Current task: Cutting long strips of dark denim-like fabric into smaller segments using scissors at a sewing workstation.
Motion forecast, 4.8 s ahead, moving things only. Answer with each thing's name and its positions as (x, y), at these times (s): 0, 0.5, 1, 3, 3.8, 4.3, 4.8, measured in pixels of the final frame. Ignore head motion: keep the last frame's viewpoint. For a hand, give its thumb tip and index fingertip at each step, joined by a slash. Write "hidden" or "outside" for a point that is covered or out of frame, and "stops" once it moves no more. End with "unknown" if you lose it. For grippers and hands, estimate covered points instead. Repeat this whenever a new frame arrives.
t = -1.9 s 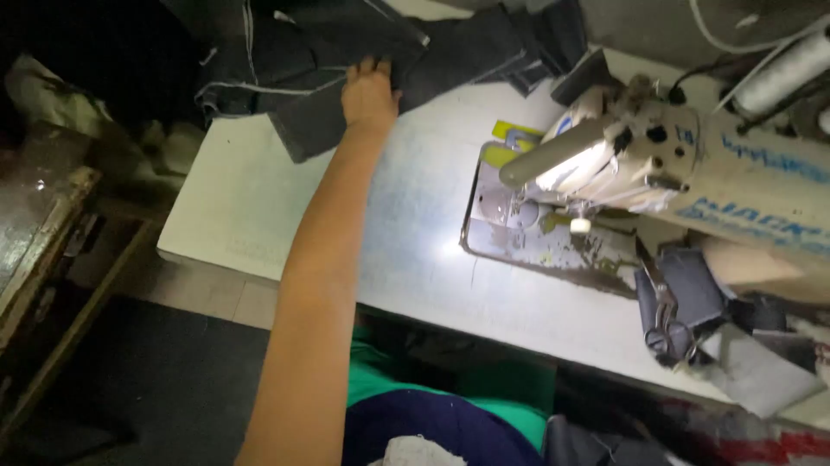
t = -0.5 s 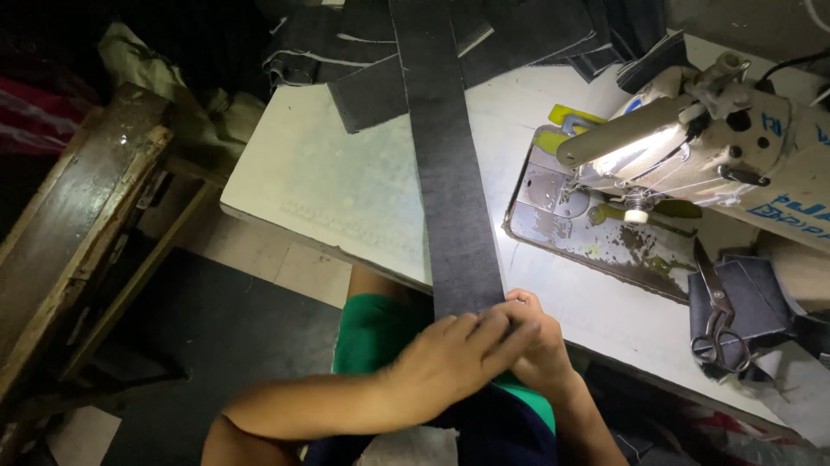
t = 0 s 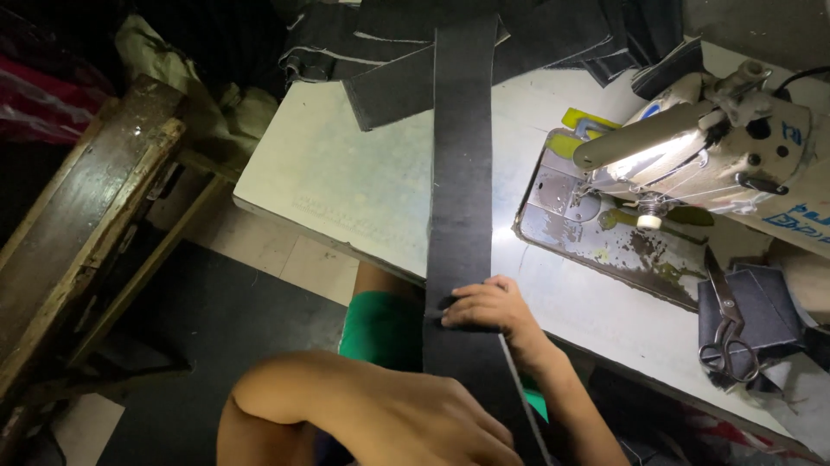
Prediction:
long dark denim strip: (463, 220) (407, 279) (493, 285) (473, 241) (458, 240) (464, 232) (468, 231)
left hand: outside (262, 152)/(263, 147) (248, 189)/(246, 177) unknown
right hand: (470, 316)/(448, 324) (561, 443)/(562, 425) (686, 331)/(684, 325) (708, 300)/(727, 307) (616, 298)/(614, 289) (614, 295)/(617, 286) (625, 295)/(621, 285)

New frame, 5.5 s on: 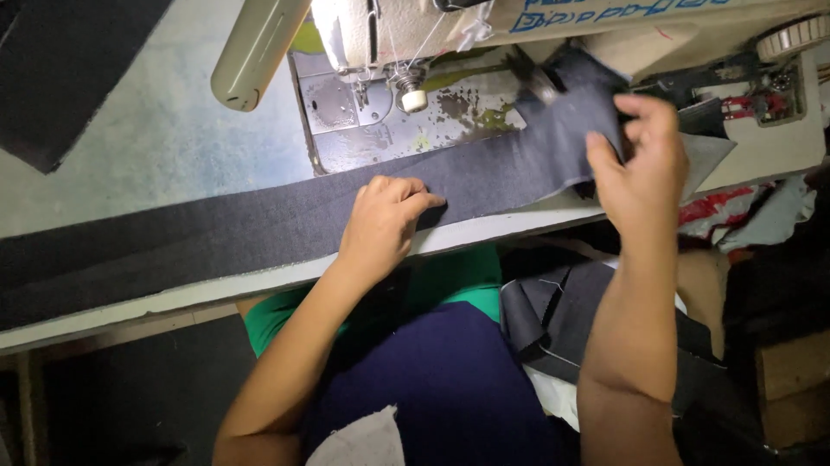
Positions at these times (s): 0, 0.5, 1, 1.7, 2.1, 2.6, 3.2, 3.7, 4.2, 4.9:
long dark denim strip: (305, 223) (307, 221) (279, 227) (253, 231) (243, 238) (237, 240) (259, 229) (270, 222) (267, 213) (258, 211)
metal scissors: (538, 82) (538, 82) (549, 98) (585, 134) (537, 246) (542, 238) (582, 266) (509, 289) (492, 254) (489, 223)
left hand: (402, 213)/(440, 200) (444, 227)/(438, 202) (441, 223)/(436, 201) (408, 216)/(428, 193) (411, 213)/(415, 198) (413, 216)/(417, 210) (433, 216)/(433, 210) (432, 209)/(432, 211) (431, 212)/(429, 204) (431, 212)/(427, 205)
right hand: (597, 140)/(621, 106) (607, 111)/(613, 109) (583, 145)/(582, 132) (600, 171)/(601, 175) (566, 293)/(530, 284) (544, 262)/(541, 264) (611, 312)/(574, 325) (519, 324)/(512, 334) (490, 286)/(493, 297) (493, 252)/(495, 267)

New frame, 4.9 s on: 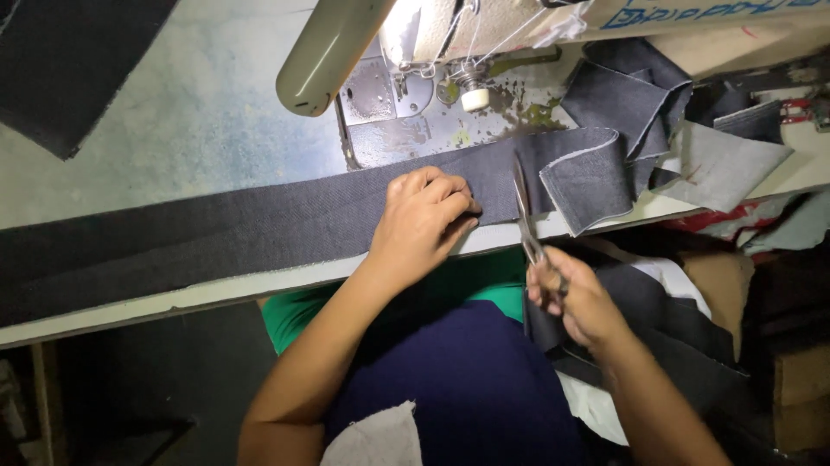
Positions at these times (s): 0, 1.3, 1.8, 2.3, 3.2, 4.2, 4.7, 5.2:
long dark denim strip: (298, 220) (262, 250) (588, 309) (569, 356) stops
long dark denim strip: (78, 65) (78, 65) (78, 65) (100, 1) (306, 109) (400, 211) (411, 174) (392, 229)
left hand: (474, 221)/(471, 214) (42, 270)/outside (407, 334)/(424, 293) (138, 181)/(93, 147) (352, 261)/(366, 248) (296, 250)/(314, 183) (64, 203)/(58, 171) outside
right hand: (534, 263)/(532, 277) (520, 205)/(518, 179) (717, 330)/(750, 288) unknown

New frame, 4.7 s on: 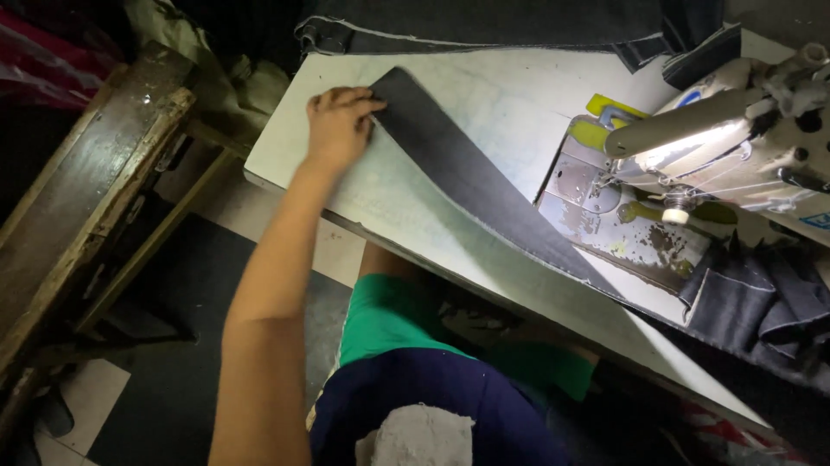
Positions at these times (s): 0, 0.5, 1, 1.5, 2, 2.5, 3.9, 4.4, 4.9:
long dark denim strip: (551, 246) (495, 273) (443, 249) (501, 222) (477, 257) (478, 240) (486, 219) (446, 237) (488, 233)
left hand: (368, 123)/(383, 107) (248, 123)/(239, 120) (253, 136)/(245, 130) (248, 135)/(243, 134) (252, 136)/(243, 135) (263, 133)/(258, 126) (364, 169)/(347, 132) (352, 160)/(327, 121) (356, 162)/(331, 121)

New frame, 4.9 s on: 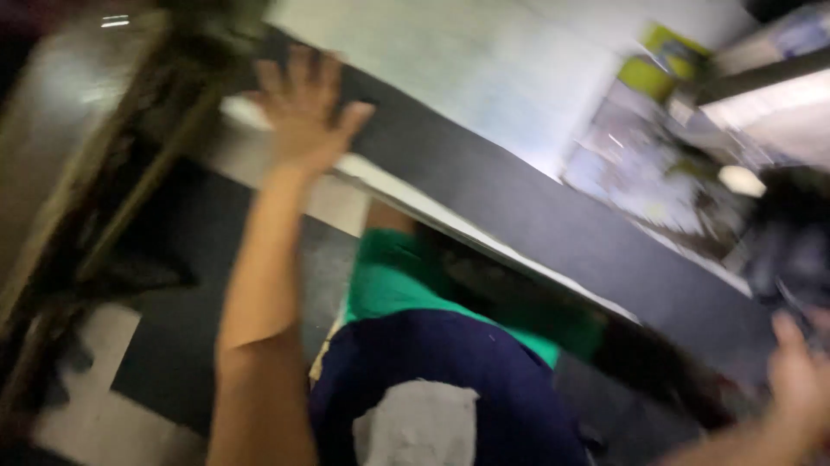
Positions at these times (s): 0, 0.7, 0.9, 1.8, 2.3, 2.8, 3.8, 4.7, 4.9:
long dark denim strip: (532, 214) (577, 209) (554, 205) (551, 207) (537, 192) (531, 194) (525, 187) stops
metal scissors: hidden hidden hidden hidden hidden hidden (744, 342) (648, 354) (649, 352)
short folded denim offcut: (780, 267) (780, 267) (780, 267) (780, 267) (780, 267) (822, 274) outside stops
left hand: (365, 110)/(334, 57) (398, 106)/(363, 57) (399, 107)/(365, 57) (675, 291)/(700, 295) (684, 291)/(678, 284) (650, 265)/(675, 279) (671, 271)/(713, 259) (671, 269)/(695, 284) (667, 270)/(701, 281)
right hand: (783, 318)/(800, 321) outside (823, 308)/outside outside (829, 337)/(810, 318) outside (749, 380)/(730, 362) (632, 376)/(619, 396) (631, 370)/(619, 395)

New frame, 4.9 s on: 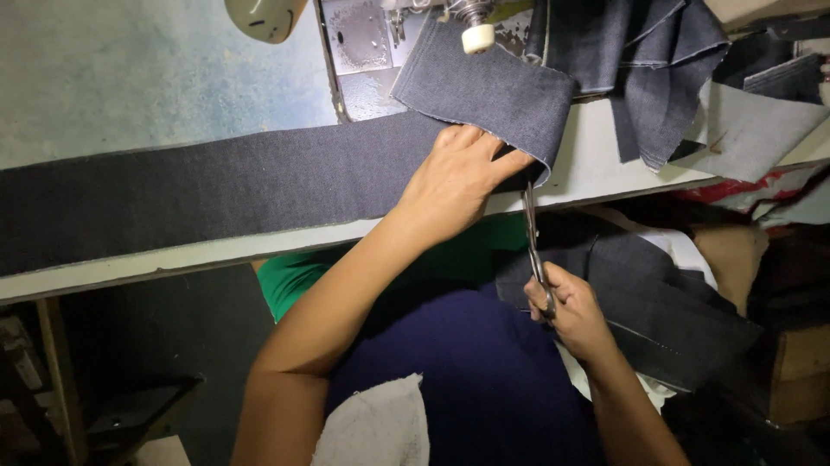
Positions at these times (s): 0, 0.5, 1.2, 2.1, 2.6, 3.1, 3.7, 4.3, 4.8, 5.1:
long dark denim strip: (298, 179) (303, 176) (273, 186) (318, 207) (347, 178) stops
metal scissors: (534, 246) (541, 263) (559, 287) (545, 236) (538, 208) (569, 214) (574, 250) (580, 267) (567, 268) (534, 238)
left hand: (493, 166)/(527, 158) (551, 175)/(579, 167) (436, 165)/(436, 161) (245, 168)/(239, 147) outside (1, 186)/outside (510, 180)/(506, 178) (504, 170)/(504, 180) (521, 198)/(510, 190) (489, 188)/(484, 185)
right hand: (525, 278)/(531, 304) (534, 276)/(535, 304) (561, 333)/(592, 339) unknown

